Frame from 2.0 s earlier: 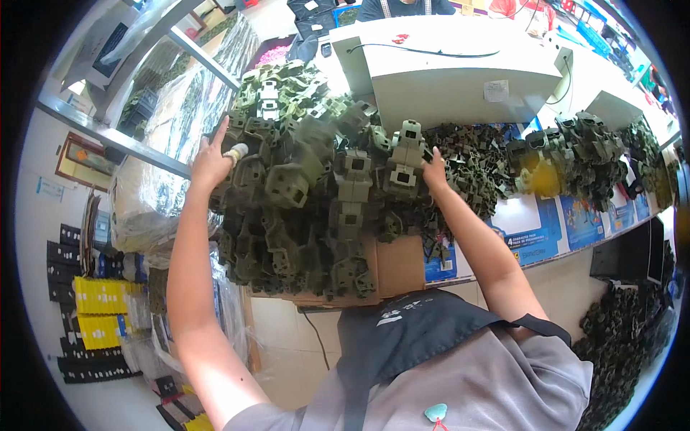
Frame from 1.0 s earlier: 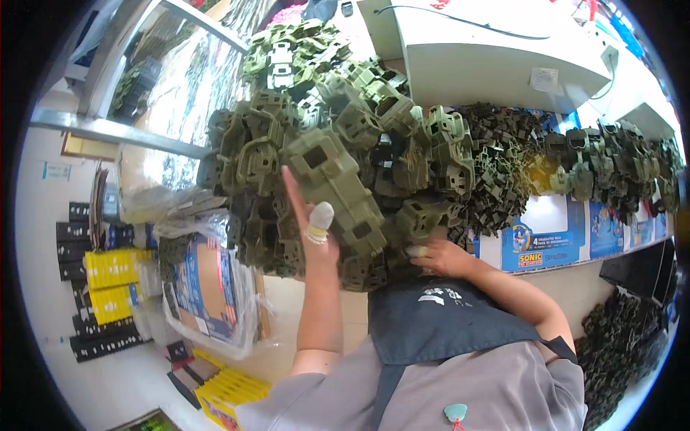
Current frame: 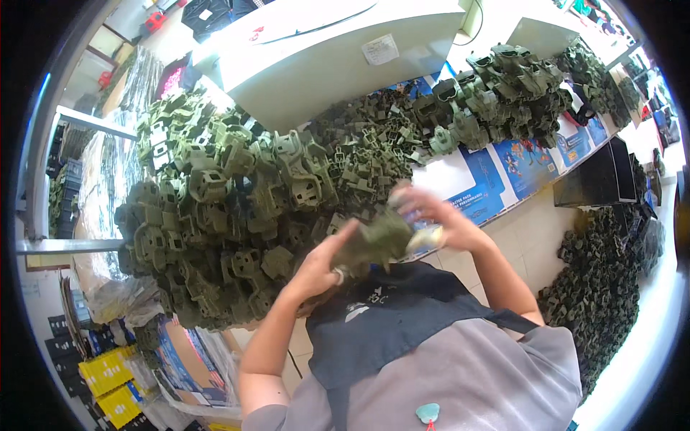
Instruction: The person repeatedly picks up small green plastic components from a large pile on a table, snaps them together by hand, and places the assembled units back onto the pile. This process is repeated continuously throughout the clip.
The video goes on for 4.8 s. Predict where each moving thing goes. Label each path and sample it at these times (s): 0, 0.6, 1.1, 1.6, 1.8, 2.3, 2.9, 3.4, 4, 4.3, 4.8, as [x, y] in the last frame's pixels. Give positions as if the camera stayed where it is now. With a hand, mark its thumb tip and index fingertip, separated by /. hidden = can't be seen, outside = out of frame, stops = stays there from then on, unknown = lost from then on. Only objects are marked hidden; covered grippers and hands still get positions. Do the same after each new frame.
green plastic vehicle body shell: [364, 246] [308, 237] [312, 244] [328, 240] [333, 243] [346, 255] [350, 253] [356, 259] [356, 250] [360, 252] [327, 241]
green plastic vehicle chassis: [390, 231] [432, 197] [476, 184] stops
small green plastic insert: hidden hidden hidden hidden hidden [393, 231] [379, 230] [381, 234] [379, 227] [384, 231] hidden
left hand: [340, 271]/[352, 221] [337, 256]/[304, 230] [303, 261]/[338, 242] [314, 229]/[338, 225] [317, 225]/[342, 226] [359, 249]/[357, 223] [371, 257]/[364, 224] [375, 265]/[370, 233] [379, 254]/[373, 223] [382, 259]/[377, 229] [300, 218]/[344, 204]
right hand: [413, 241]/[402, 185] [429, 237]/[442, 189] [429, 180]/[429, 160] [429, 217]/[427, 209] [421, 270]/[419, 264] [399, 241]/[387, 229] [401, 237]/[384, 228] [395, 249]/[384, 238] [394, 237]/[386, 230] [396, 241]/[386, 231] [433, 172]/[427, 166]

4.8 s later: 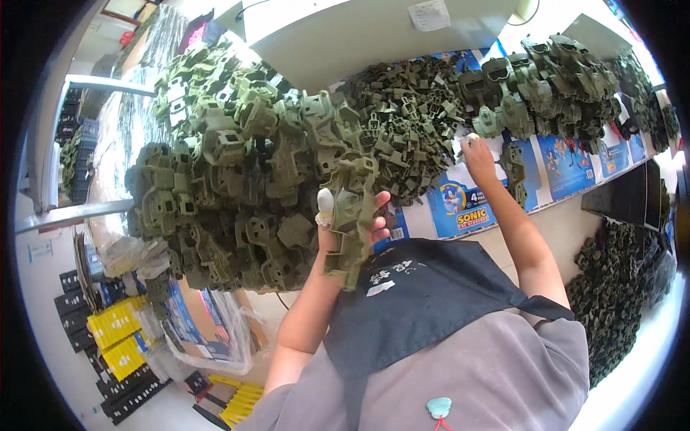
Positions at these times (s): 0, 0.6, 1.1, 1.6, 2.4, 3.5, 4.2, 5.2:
green plastic vehicle body shell: [349, 221] [345, 230] [387, 230] [441, 270] [362, 224] [397, 253] [382, 224] [372, 219]
green plastic vehicle chassis: [514, 172] [514, 172] [514, 172] [514, 172] [514, 172] [514, 172] [516, 165] [417, 260]
small dark plastic insert: [461, 154] [468, 166] [470, 169] [470, 169] [470, 169] [412, 267] hidden hidden
left hand: [321, 192]/[372, 181] [326, 205]/[376, 188] [406, 253]/[377, 198] [420, 281]/[453, 263] [345, 198]/[381, 201] [391, 217]/[410, 222] [358, 199]/[393, 199] [390, 235]/[370, 206]
right hand: [468, 152]/[464, 145] [472, 175]/[471, 163] [416, 221]/[406, 202] [446, 263]/[453, 226] [481, 174]/[475, 161] [436, 275]/[417, 270] [482, 209]/[489, 178] [421, 260]/[425, 215]

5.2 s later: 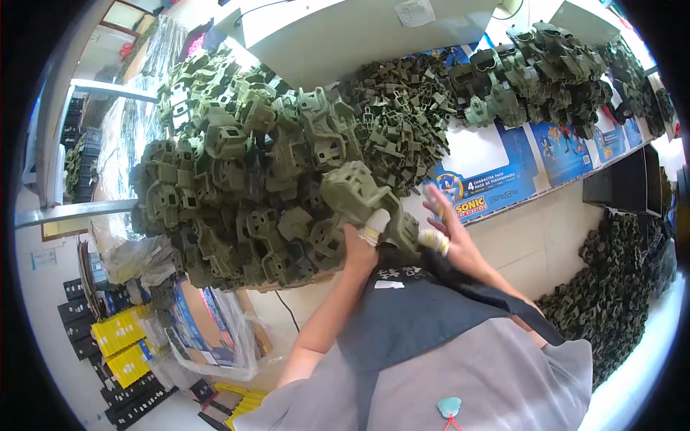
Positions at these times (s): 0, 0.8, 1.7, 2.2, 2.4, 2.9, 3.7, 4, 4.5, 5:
green plastic vehicle body shell: [369, 207] [413, 260] [380, 251] [391, 251] [398, 204] [434, 242] [504, 178] [523, 156] stops
green plastic vehicle chassis: [415, 246] [415, 266] [383, 256] [396, 255] [404, 212] [436, 248] [504, 181] [523, 159] stops
green plastic vehicle body shell: hidden hidden hidden hidden hidden hidden hidden [310, 133] [306, 130] [388, 194]
left hand: [386, 221]/[366, 195] [393, 271]/[410, 226] [383, 273]/[370, 236] [393, 268]/[384, 232] [392, 252]/[345, 188] [407, 251]/[409, 212] [398, 225]/[388, 175] [348, 168]/[340, 134] [292, 180]/[281, 159] [405, 241]/[360, 185]
right hand: [417, 243]/[420, 199] [436, 259]/[416, 234] [400, 263]/[380, 221] [416, 246]/[373, 222] [417, 215]/[402, 167] [443, 250]/[416, 206] [514, 205]/[526, 187] [528, 182]/[548, 176] [437, 180]/[433, 146] [416, 240]/[418, 188]

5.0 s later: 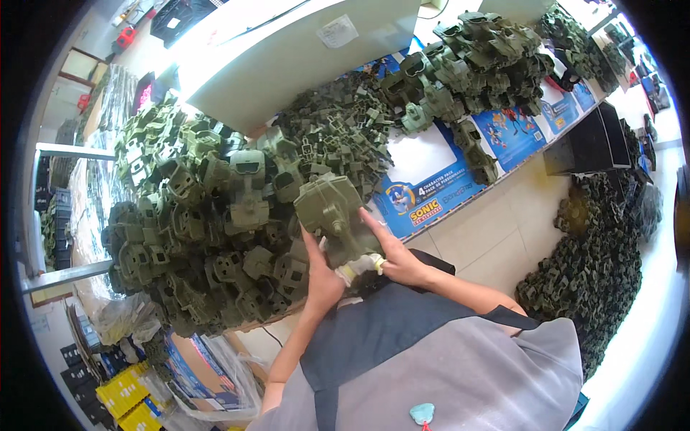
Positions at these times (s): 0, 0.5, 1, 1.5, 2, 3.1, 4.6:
green plastic vehicle body shell: [335, 219] [297, 254] [317, 262] [348, 264] [353, 279] [340, 274] [368, 269]
green plastic vehicle chassis: [350, 242] [430, 164] [433, 183] stops
small green plastic insert: hidden hidden [397, 151] [380, 232] [380, 249] hidden hidden
left hand: [360, 261]/[306, 216] [272, 249]/[314, 240] [303, 244]/[325, 240] [366, 258]/[366, 229] [372, 274]/[373, 251] [350, 263]/[351, 244] [362, 243]/[368, 237]
right hand: [371, 257]/[363, 208] [421, 177]/[415, 157] [405, 167]/[401, 153] [398, 245]/[387, 232] [401, 258]/[385, 248] [395, 246]/[378, 233] [404, 289]/[387, 286]

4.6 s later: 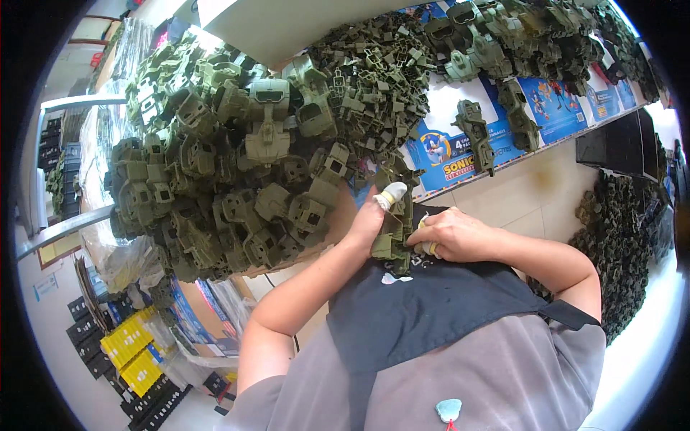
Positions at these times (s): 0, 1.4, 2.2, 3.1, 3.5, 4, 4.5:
green plastic vehicle body shell: [395, 219] [346, 167] [413, 232] [359, 232] [370, 185] [402, 206] [414, 203]
green plastic vehicle chassis: [475, 136] [391, 198] [416, 242] [369, 236] [376, 192] [403, 217] [417, 216]
left hand: [392, 189]/[398, 184] [370, 178]/[356, 155] [389, 243]/[407, 205] [381, 249]/[369, 207] [382, 235]/[339, 166] [412, 229]/[402, 163] [385, 220]/[364, 155]
right hand: [434, 246]/[415, 240] [405, 197]/[395, 160] [426, 235]/[415, 212] [395, 235]/[357, 201] [405, 197]/[380, 146] [434, 215]/[405, 154] [462, 215]/[455, 174]

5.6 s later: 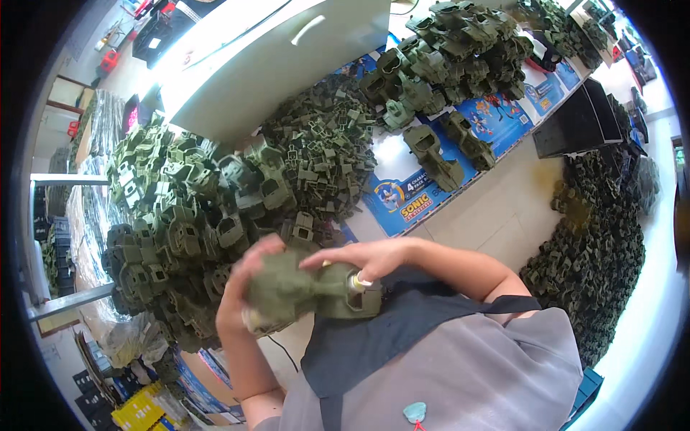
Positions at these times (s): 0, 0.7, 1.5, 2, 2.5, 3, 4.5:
green plastic vehicle body shell: [310, 289] [279, 261] [305, 258] [335, 256] [335, 264] [342, 272] [328, 248]
green plastic vehicle chassis: [323, 289] [413, 169] [418, 175] stops
small green plastic insert: hidden hidden [371, 160] [373, 218] [367, 228] [369, 236] hidden
left hand: [272, 291]/[253, 251] [281, 259]/[256, 242] [292, 242]/[311, 238] [337, 232]/[344, 219] [349, 248]/[353, 226] [364, 267]/[360, 243] [307, 230]/[337, 224]
right hand: [352, 284]/[307, 248] [422, 194]/[429, 160] [376, 164]/[375, 157] [391, 224]/[378, 212] [390, 238]/[370, 229] [391, 247]/[372, 239] [395, 258]/[383, 244]

